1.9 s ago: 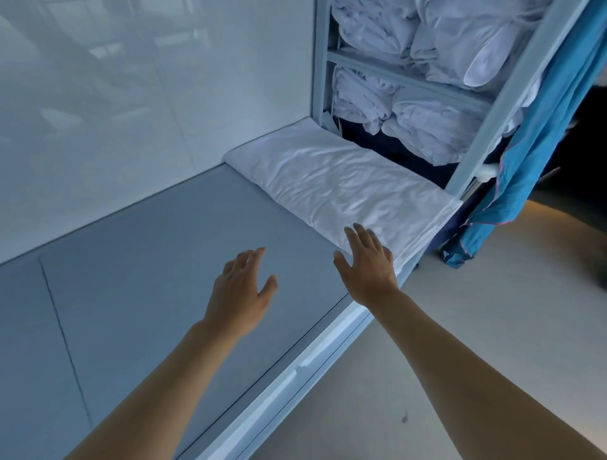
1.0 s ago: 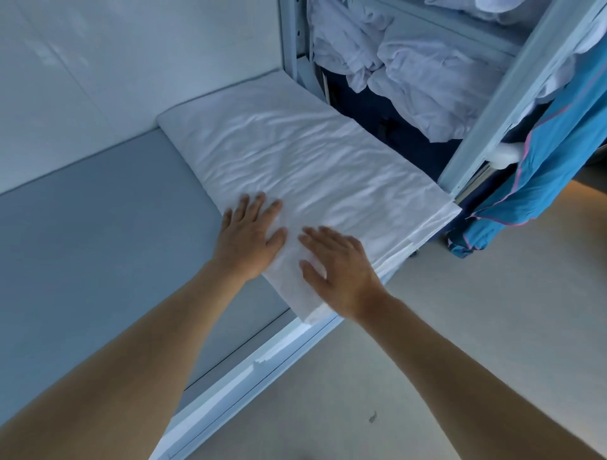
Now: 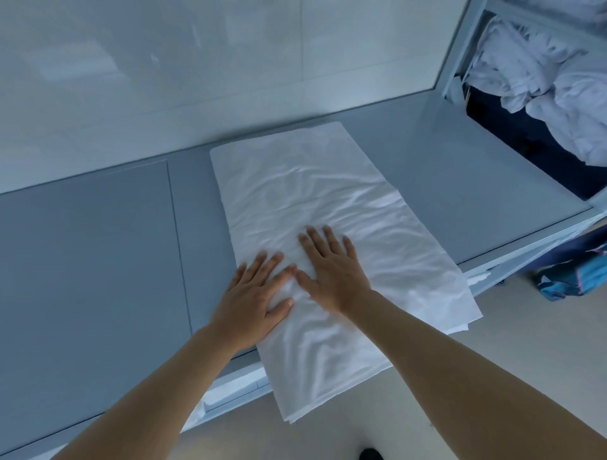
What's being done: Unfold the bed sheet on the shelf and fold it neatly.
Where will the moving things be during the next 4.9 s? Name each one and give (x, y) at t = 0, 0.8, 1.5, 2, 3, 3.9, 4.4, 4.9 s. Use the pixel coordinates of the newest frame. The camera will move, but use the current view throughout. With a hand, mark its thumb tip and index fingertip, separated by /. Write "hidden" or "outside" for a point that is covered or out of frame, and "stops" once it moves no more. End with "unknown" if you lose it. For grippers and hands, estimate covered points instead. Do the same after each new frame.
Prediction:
white folded bed sheet: (327, 242) (213, 288) (217, 294) (198, 319) (196, 314) (133, 192) (191, 299) (195, 293)
left hand: (291, 298)/(291, 264) (135, 307)/(132, 278) (160, 305)/(146, 273) (157, 411)/(137, 365) (115, 439)/(132, 375) outside (149, 342)/(139, 311) (147, 340)/(127, 309)
right hand: (296, 268)/(305, 232) (166, 317)/(175, 282) (232, 277)/(241, 242) (239, 362)/(244, 312) (259, 379)/(228, 325) (242, 252)/(184, 213) (178, 307)/(169, 270) (209, 251)/(209, 223)

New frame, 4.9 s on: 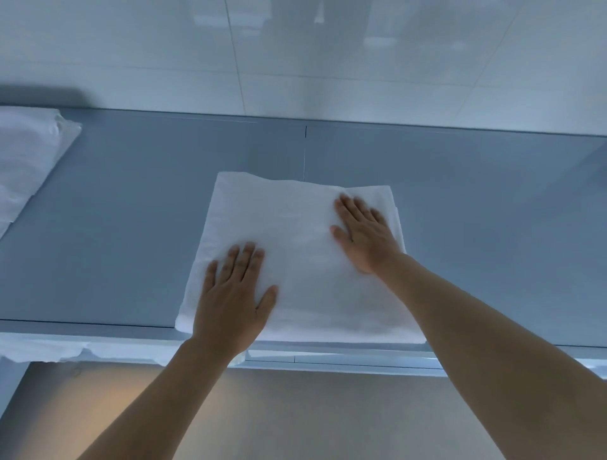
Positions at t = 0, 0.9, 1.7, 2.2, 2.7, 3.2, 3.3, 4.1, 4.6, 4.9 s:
white folded bed sheet: (299, 258) (292, 267) (204, 243) (208, 240) (152, 251) (91, 257) (89, 256) outside outside outside
left hand: (271, 285)/(257, 250) (271, 282)/(266, 249) (168, 262)/(164, 231) (160, 236)/(139, 213) (104, 229)/(91, 201) (50, 245)/(34, 214) (49, 245)/(33, 211) outside outside outside
right hand: (336, 227)/(341, 200) (305, 287)/(332, 257) (221, 256)/(233, 222) (245, 231)/(283, 212) (195, 246)/(227, 223) (122, 250)/(171, 226) (128, 251)/(167, 228) outside outside/(3, 149) outside/(7, 155)

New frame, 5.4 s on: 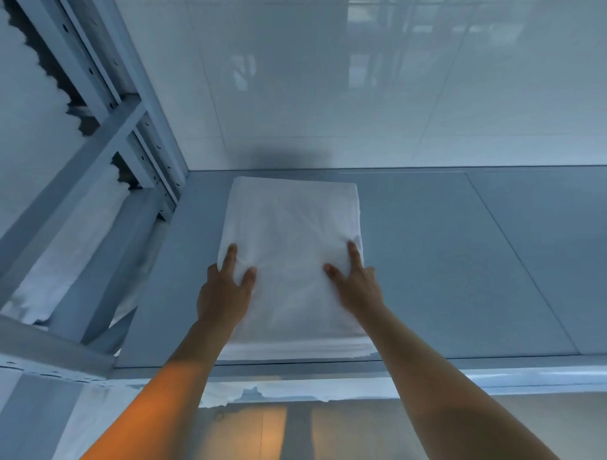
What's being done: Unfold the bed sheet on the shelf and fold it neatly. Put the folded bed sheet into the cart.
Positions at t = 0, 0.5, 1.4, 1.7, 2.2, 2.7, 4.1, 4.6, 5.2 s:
white folded bed sheet: (291, 261) (423, 280) (483, 289) (480, 290) (474, 295) (485, 303) hidden hidden hidden
stack of white folded sheets: (296, 353) (419, 384) hidden hidden hidden hidden hidden hidden hidden
left hand: (253, 267)/(234, 245) (386, 288)/(363, 260) (448, 297)/(391, 281) (455, 296)/(399, 287) (452, 289)/(400, 293) (454, 300)/(407, 304) unknown
right hand: (326, 263)/(351, 239) (464, 289)/(488, 265) (526, 301)/(550, 276) (526, 300)/(552, 276) (526, 301)/(536, 300) (520, 314)/(545, 313) unknown

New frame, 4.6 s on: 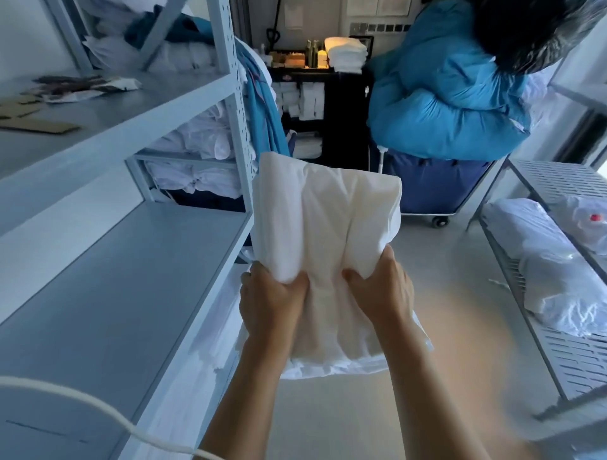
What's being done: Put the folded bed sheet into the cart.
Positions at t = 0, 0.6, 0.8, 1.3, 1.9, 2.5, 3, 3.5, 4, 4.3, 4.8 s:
white folded bed sheet: (327, 266) (371, 222) (371, 200) (352, 164) (351, 143) (362, 129) (354, 118) (336, 110) (337, 96) (337, 101) (330, 102)
left hand: (304, 273)/(272, 270) (355, 222)/(326, 216) (357, 202)/(332, 196) (340, 163)/(319, 164) (342, 144)/(326, 145) (356, 127)/(342, 130) (347, 117)/(335, 121) (330, 108)/(321, 113) (331, 95)/(326, 99) (332, 98)/(326, 104) (325, 100)/(318, 104)
right hand: (348, 271)/(376, 257) (386, 232)/(409, 225) (384, 212)/(407, 207) (362, 170)/(382, 165) (361, 145)/(379, 137) (370, 132)/(380, 126) (360, 120)/(369, 115) (342, 111)/(350, 107) (343, 95)/(351, 91) (342, 101)/(349, 98) (335, 100)/(341, 97)

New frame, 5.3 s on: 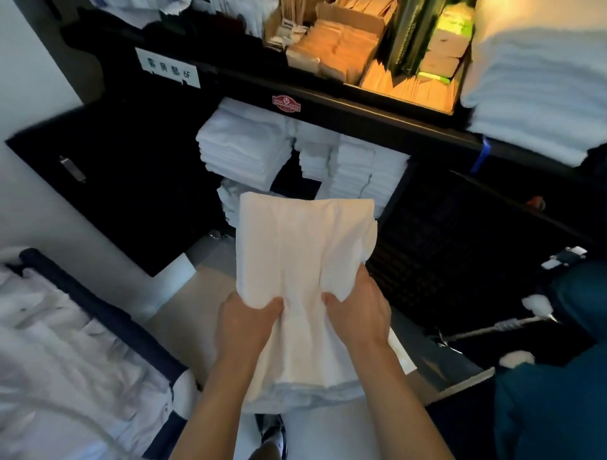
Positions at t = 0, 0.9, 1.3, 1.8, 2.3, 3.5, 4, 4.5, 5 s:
white folded bed sheet: (303, 294) (293, 265) (296, 263) (308, 248) (307, 247) (322, 236) (320, 235) (319, 222) (319, 221)
left hand: (279, 297)/(255, 294) (278, 265)/(262, 265) (283, 267)/(269, 265) (296, 248)/(285, 246) (294, 250)/(283, 246) (302, 256)/(290, 249) (303, 248)/(295, 242) (298, 220)/(293, 218) (294, 228)/(284, 219)
right hand: (326, 292)/(353, 266) (305, 265)/(325, 249) (305, 269)/(324, 256) (314, 252)/(331, 247) (314, 251)/(328, 245) (328, 256)/(345, 253) (323, 249)/(339, 242) (327, 228)/(340, 227) (332, 238)/(353, 233)

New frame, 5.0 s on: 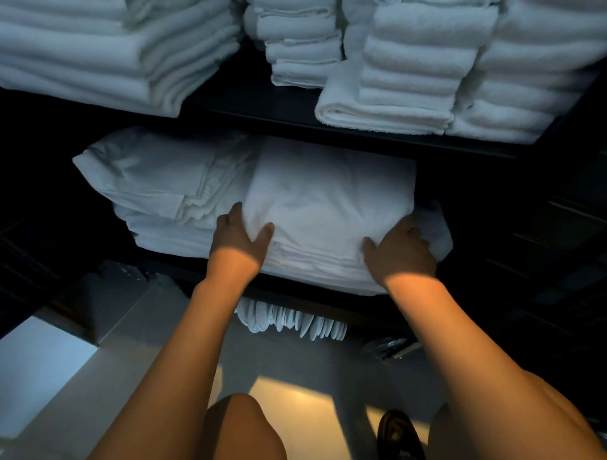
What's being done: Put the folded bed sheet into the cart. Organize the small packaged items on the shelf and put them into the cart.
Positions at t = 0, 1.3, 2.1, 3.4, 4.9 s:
white folded bed sheet: (327, 204) (321, 188) (322, 195) (259, 218) hidden
left hand: (270, 223)/(244, 209) (265, 221)/(286, 187) (278, 242)/(291, 196) (98, 325)/(64, 301) unknown
right hand: (366, 237)/(414, 217) (352, 232)/(330, 187) (355, 263)/(339, 203) (128, 307)/(116, 261) unknown

